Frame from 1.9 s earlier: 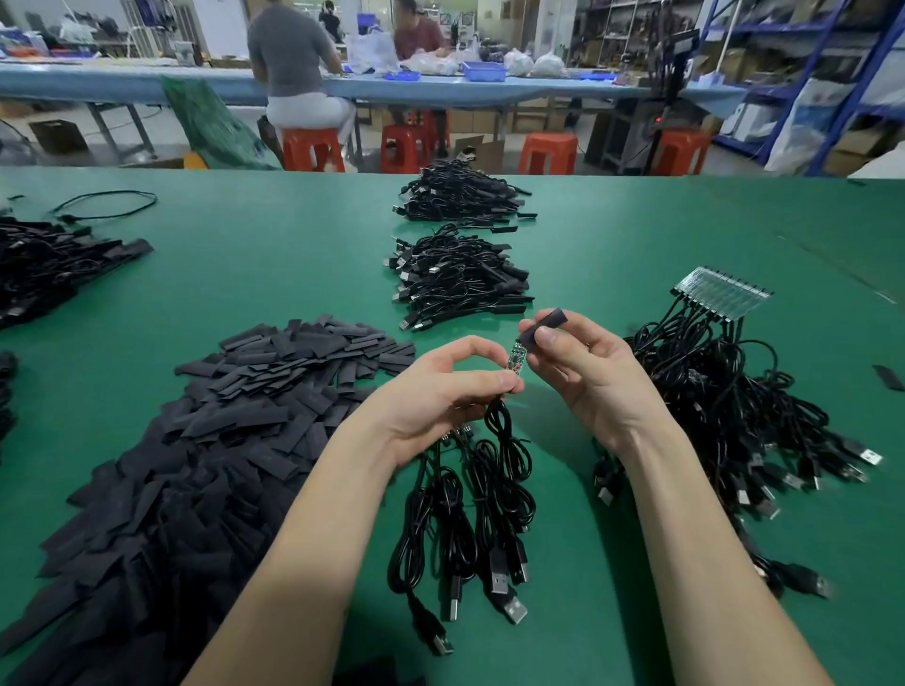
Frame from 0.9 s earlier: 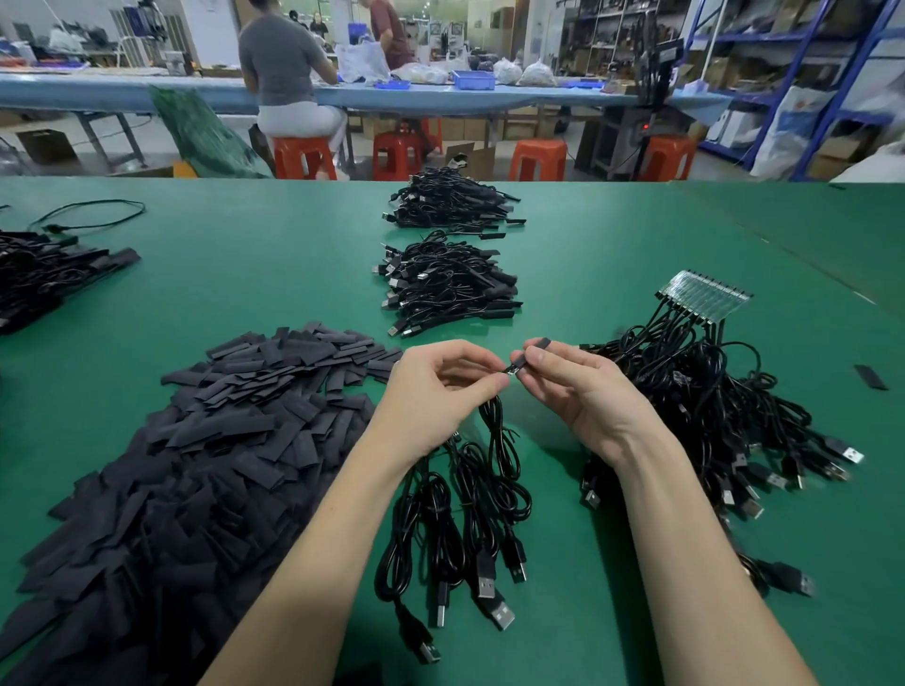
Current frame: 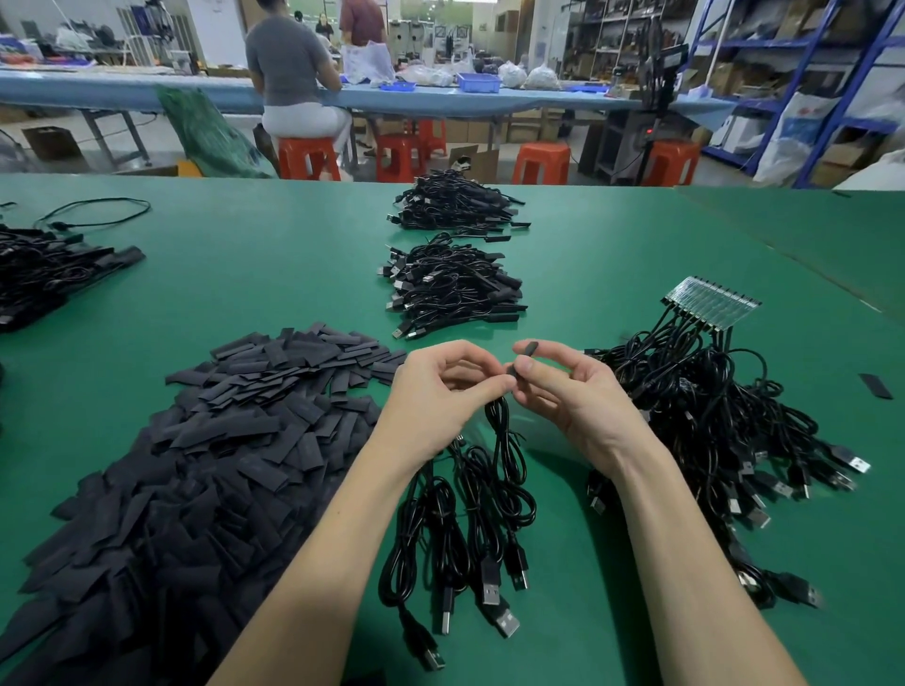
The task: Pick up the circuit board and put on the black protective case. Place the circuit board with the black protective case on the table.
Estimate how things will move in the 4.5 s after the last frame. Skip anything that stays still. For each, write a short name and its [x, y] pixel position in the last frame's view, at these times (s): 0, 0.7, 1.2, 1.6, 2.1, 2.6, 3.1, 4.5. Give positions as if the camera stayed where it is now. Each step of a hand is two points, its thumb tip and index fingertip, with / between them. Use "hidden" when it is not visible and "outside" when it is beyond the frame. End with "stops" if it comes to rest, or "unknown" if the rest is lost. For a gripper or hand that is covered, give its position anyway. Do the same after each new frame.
black USB cable with circuit board: [505, 444] [510, 428] [495, 300] [473, 310] [445, 320] stops
black protective sleeve: [523, 358] [524, 344] [545, 279] [505, 309] [499, 315] stops
black USB cable with circuit board: [516, 509] [516, 509] [516, 509] [516, 509] [528, 470] [542, 451] [539, 495] [509, 455]
black USB cable with circuit board: [481, 512] [481, 512] [481, 512] [481, 512] [481, 512] [481, 512] [481, 512] [519, 498]
circuit board strip with cables: [430, 519] [430, 519] [430, 519] [430, 519] [430, 519] [439, 513] [441, 521] [431, 491]
left hand: [514, 385]/[504, 378] [524, 390]/[499, 365] [487, 308]/[494, 290] [443, 306]/[454, 310] [457, 331]/[454, 338] [480, 352]/[476, 360] [470, 367]/[472, 369] [482, 398]/[473, 385]
right hand: [519, 365]/[512, 346] [520, 348]/[529, 325] [573, 326]/[573, 326] [516, 354]/[512, 356] [470, 415]/[483, 424] [506, 403]/[505, 400] [455, 431]/[481, 423] [520, 342]/[530, 354]

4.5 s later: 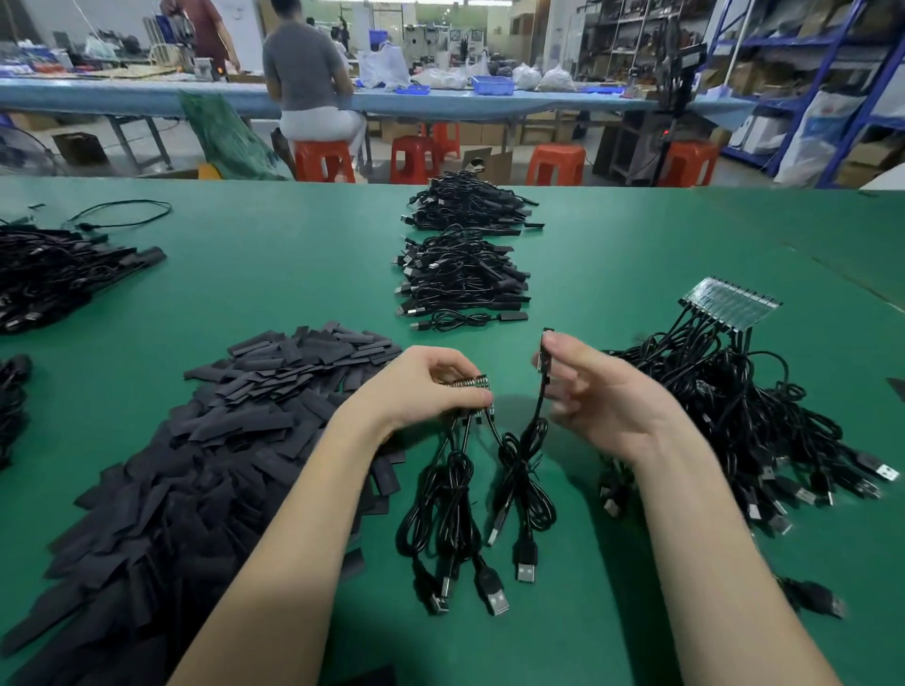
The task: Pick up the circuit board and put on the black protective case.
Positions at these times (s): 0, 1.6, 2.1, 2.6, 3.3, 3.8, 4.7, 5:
black USB cable with circuit board: [523, 453] [506, 456] [504, 445] [503, 445] [495, 441] [484, 444] [494, 437] [490, 437]
black protective sleeve: hidden [443, 330] [564, 328] [569, 322] [572, 323] [564, 349] [561, 340] [557, 342]
left hand: [495, 398]/[486, 384] [506, 362]/[508, 361] [516, 354]/[522, 361] [522, 356]/[531, 363] [523, 353]/[528, 366] [518, 373]/[520, 370] [525, 365]/[520, 351] [526, 371]/[524, 360]
right hand: [534, 341]/[544, 353] [431, 313]/[435, 318] [571, 316]/[576, 309] [571, 317]/[571, 300] [566, 329]/[569, 317] [565, 356]/[558, 336] [558, 341]/[555, 333] [555, 342]/[549, 337]

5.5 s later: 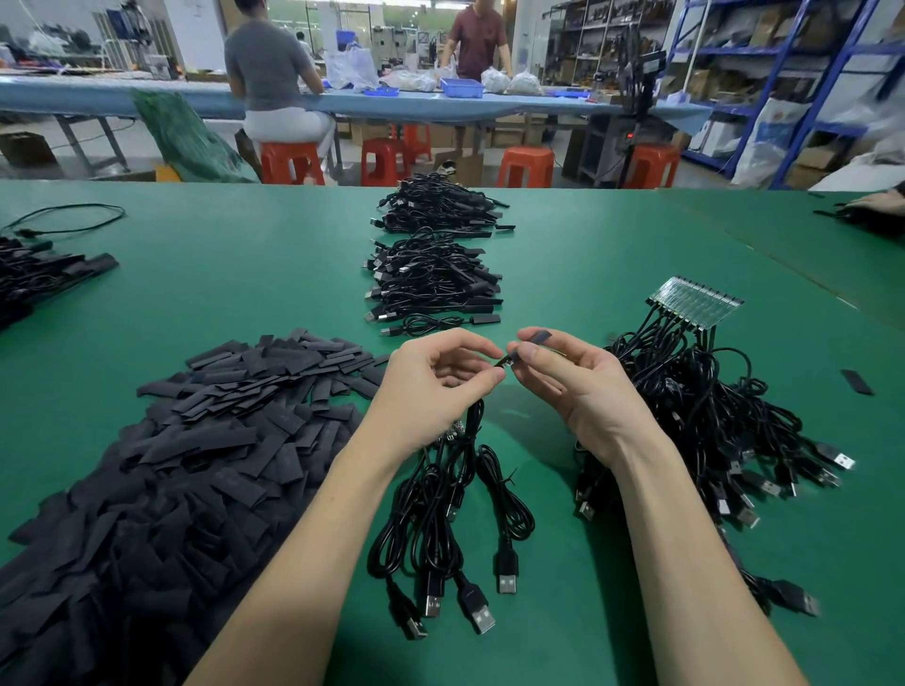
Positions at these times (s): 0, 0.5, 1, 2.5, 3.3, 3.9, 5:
right hand: [524, 350]/[518, 337] [521, 353]/[516, 345] [505, 354]/[499, 348] [517, 348]/[510, 340] [525, 340]/[525, 314] [512, 344]/[513, 319] [515, 345]/[512, 321]

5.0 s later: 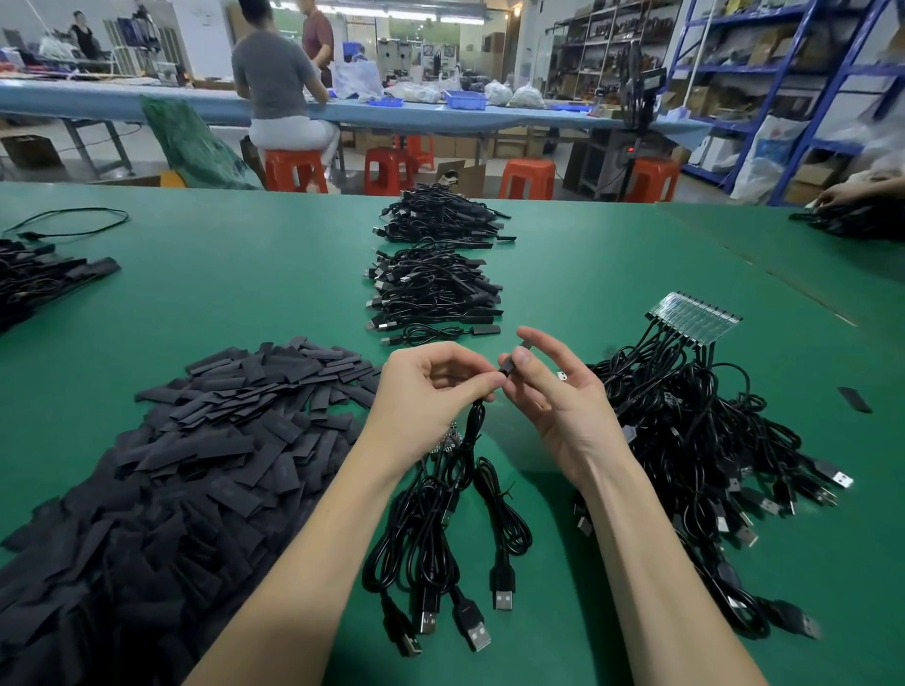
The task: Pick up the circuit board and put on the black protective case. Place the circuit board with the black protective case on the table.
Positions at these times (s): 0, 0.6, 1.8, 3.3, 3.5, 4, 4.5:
black USB cable with circuit board: [462, 453] [465, 453] [465, 447] [438, 326] stops
black protective sleeve: [515, 358] [514, 355] [525, 348] [493, 322] stops
black USB cable with circuit board: [508, 523] [508, 523] [508, 523] [498, 504] [511, 474] [506, 480] [512, 496]
circuit board strip with cables: [414, 532] [414, 532] [414, 532] [414, 532] [431, 497] [434, 500] [436, 514]
left hand: [503, 382]/[495, 374] [503, 379]/[497, 371] [519, 404]/[497, 376] [450, 368]/[436, 375] [460, 372]/[452, 377] [466, 384]/[464, 367] [473, 395]/[475, 378]
right hand: [515, 357]/[513, 332] [516, 349]/[515, 330] [530, 342]/[535, 330] [456, 461]/[459, 438] [475, 424]/[468, 398] [474, 372]/[469, 376] [482, 380]/[478, 384]

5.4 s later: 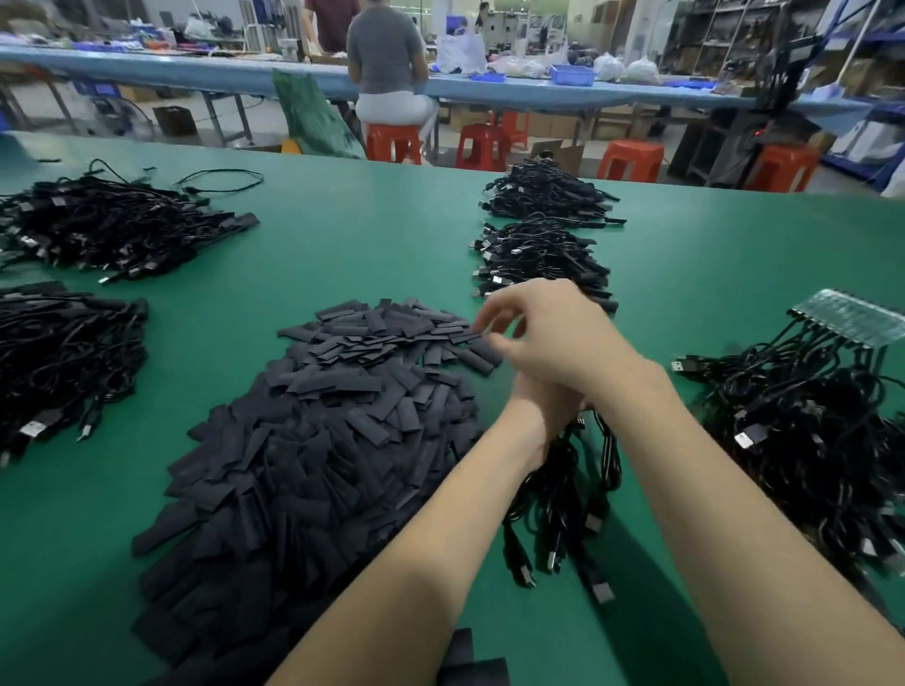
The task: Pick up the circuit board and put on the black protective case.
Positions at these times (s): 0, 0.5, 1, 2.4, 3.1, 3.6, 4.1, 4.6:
black USB cable with circuit board: hidden hidden [601, 444] [590, 449] [591, 433] stops
black protective sleeve: hidden [428, 358] [546, 288] [661, 339] [663, 340] [649, 341] [645, 345] [640, 347]
right hand: [492, 333]/[473, 332] [444, 348]/[422, 348] [535, 285]/[551, 291] [658, 346]/[667, 329] [663, 339]/[661, 333] [642, 341]/[636, 333] [645, 344]/[636, 339] [631, 349]/[622, 345]

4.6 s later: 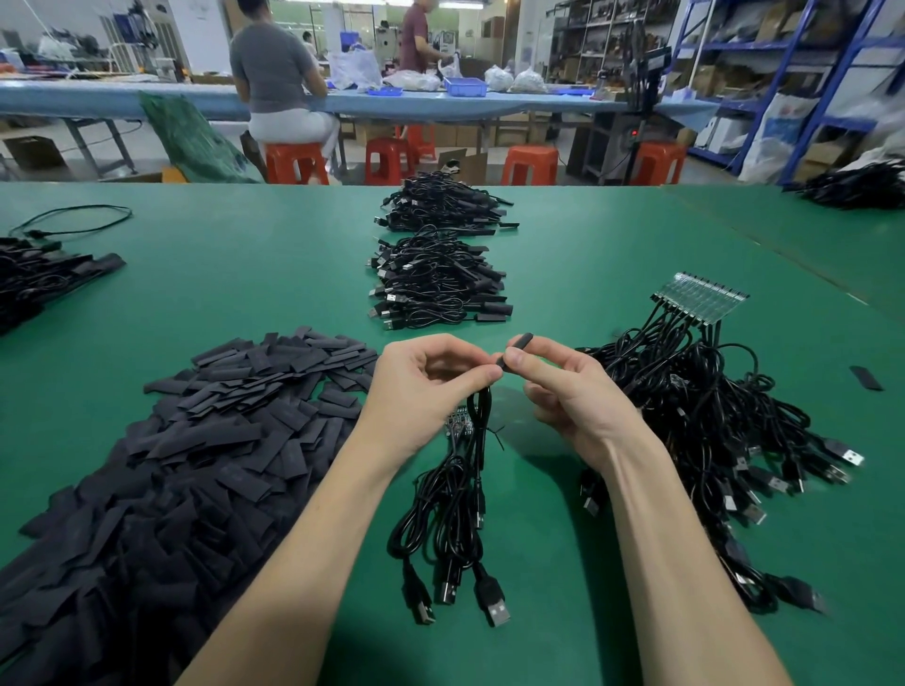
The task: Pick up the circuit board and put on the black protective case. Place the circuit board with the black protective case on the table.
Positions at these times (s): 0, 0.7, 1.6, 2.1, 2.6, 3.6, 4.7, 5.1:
black USB cable with circuit board: [475, 441] [479, 435] [486, 409] [471, 350] [460, 308] [438, 315] stops
black protective sleeve: [516, 351] [510, 342] [524, 312] [506, 310] [493, 308] stops
black USB cable with circuit board: hidden hidden hidden hidden hidden [462, 532] [494, 497] [499, 479]
right hand: [503, 355]/[501, 351] [505, 341]/[516, 311] [541, 324]/[558, 315] [442, 351]/[421, 329] [401, 361]/[381, 349] [455, 393]/[458, 390] [489, 344]/[495, 360] [499, 333]/[503, 349]

